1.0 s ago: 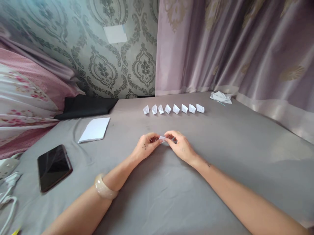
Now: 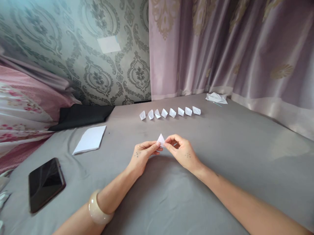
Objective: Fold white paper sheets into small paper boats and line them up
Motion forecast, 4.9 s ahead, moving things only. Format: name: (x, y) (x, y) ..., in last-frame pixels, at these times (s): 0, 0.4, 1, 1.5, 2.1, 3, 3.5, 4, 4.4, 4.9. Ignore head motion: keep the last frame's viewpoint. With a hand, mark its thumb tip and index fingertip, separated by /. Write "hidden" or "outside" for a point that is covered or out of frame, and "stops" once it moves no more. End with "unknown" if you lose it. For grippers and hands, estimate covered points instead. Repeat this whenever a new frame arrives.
white paper boat: (161, 140) (162, 140) (164, 148) (165, 155) (164, 152) (163, 145) (166, 152) (164, 149) (162, 145) (159, 146)
left hand: (160, 144)/(161, 143) (162, 145)/(162, 144) (161, 146)/(164, 149) (164, 156)/(164, 159) (165, 154)/(165, 154) (163, 146)/(162, 147) (166, 147)/(164, 154) (164, 146)/(161, 156) (164, 145)/(160, 154) (161, 146)/(157, 152)
right hand: (165, 143)/(166, 144) (164, 144)/(163, 145) (165, 149)/(163, 151) (167, 155)/(166, 160) (167, 152)/(168, 155) (164, 147)/(162, 144) (165, 144)/(163, 150) (164, 144)/(162, 150) (162, 148)/(163, 150) (166, 149)/(159, 146)

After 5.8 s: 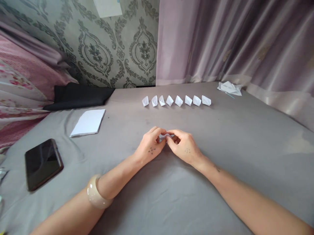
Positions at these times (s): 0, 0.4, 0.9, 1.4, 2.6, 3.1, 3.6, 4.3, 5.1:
left hand: (164, 139)/(167, 137) (167, 139)/(168, 138) (167, 140)/(166, 139) (162, 140)/(167, 140) (164, 133)/(163, 130) (166, 132)/(166, 130) (169, 134)/(170, 132) (166, 133)/(167, 133) (167, 131)/(165, 137)
right hand: (168, 137)/(164, 134) (170, 138)/(165, 135) (170, 137)/(166, 138) (173, 138)/(169, 137) (174, 136)/(169, 137) (170, 139)/(165, 139) (171, 135)/(170, 138) (168, 136)/(167, 137) (172, 129)/(167, 138)

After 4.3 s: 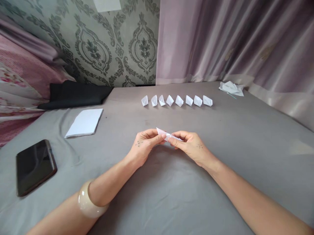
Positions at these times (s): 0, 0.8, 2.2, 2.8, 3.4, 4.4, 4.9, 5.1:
white paper boat: (168, 136) (167, 137) (166, 137) (165, 141) (164, 141) (165, 142) (165, 142) (165, 146)
left hand: (166, 136)/(167, 135) (167, 133)/(165, 139) (164, 132)/(161, 143) (165, 132)/(162, 145) (161, 131)/(162, 134) (165, 137)/(165, 130) (164, 138)/(165, 138) (165, 141)/(166, 142)
right hand: (168, 138)/(167, 139) (172, 131)/(167, 141) (165, 143)/(162, 149) (164, 143)/(162, 154) (165, 143)/(160, 152) (169, 141)/(166, 147) (169, 145)/(164, 149) (168, 142)/(167, 150)

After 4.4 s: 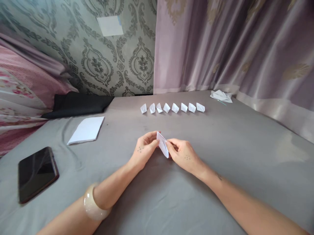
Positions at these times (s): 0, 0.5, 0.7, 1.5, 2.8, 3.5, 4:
white paper boat: (162, 144) (162, 145) (163, 148) (166, 151) (156, 138) (157, 137) (157, 136)
left hand: (162, 140)/(163, 134) (162, 141)/(163, 141) (163, 143)/(164, 145) (166, 145)/(167, 146) (154, 138)/(155, 145) (155, 139)/(157, 140) (157, 139)/(158, 138)
right hand: (167, 143)/(164, 149) (166, 147)/(163, 151) (165, 144)/(165, 152) (168, 140)/(164, 140) (169, 148)/(162, 146) (169, 148)/(163, 151) (166, 147)/(161, 147)

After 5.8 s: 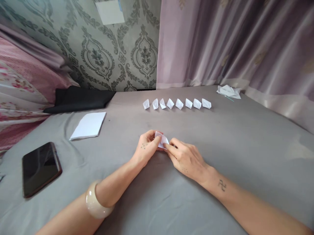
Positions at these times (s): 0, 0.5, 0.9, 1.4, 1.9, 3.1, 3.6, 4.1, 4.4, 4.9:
white paper boat: (162, 140) (157, 139) (139, 125) (136, 104) hidden (136, 104) stops
left hand: (162, 137)/(164, 135) (154, 134)/(157, 136) (134, 117)/(136, 123) (125, 115)/(130, 120) (126, 115)/(130, 120) (134, 123)/(135, 124) (102, 121)/(93, 123) (98, 126)/(93, 123) (94, 126)/(92, 124) (103, 116)/(92, 123)
right hand: (170, 149)/(166, 148) (166, 146)/(163, 150) (145, 128)/(145, 133) (137, 110)/(138, 112) unknown

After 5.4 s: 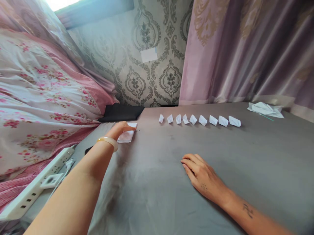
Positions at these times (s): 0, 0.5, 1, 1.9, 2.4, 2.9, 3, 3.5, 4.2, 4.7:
white paper sheet: (127, 133) (124, 133) (143, 122) (194, 155) (194, 155) (192, 152) (191, 151) (189, 153) (188, 148) (186, 149)
left hand: (136, 130)/(128, 132) (132, 127)/(126, 131) (144, 119)/(144, 120) (176, 163)/(189, 153) (180, 161)/(189, 159) (184, 156)/(181, 163) (184, 157)/(180, 164) (182, 159)/(178, 164) (194, 169)/(196, 164) (178, 158)/(179, 160)
right hand: (187, 165)/(180, 166) (186, 165)/(180, 165) (187, 160)/(182, 157) (204, 154)/(200, 150) (215, 163)/(201, 155) (203, 155)/(205, 162) (203, 154)/(205, 161) (201, 153)/(209, 162) (197, 165)/(187, 152) (200, 159)/(195, 148)

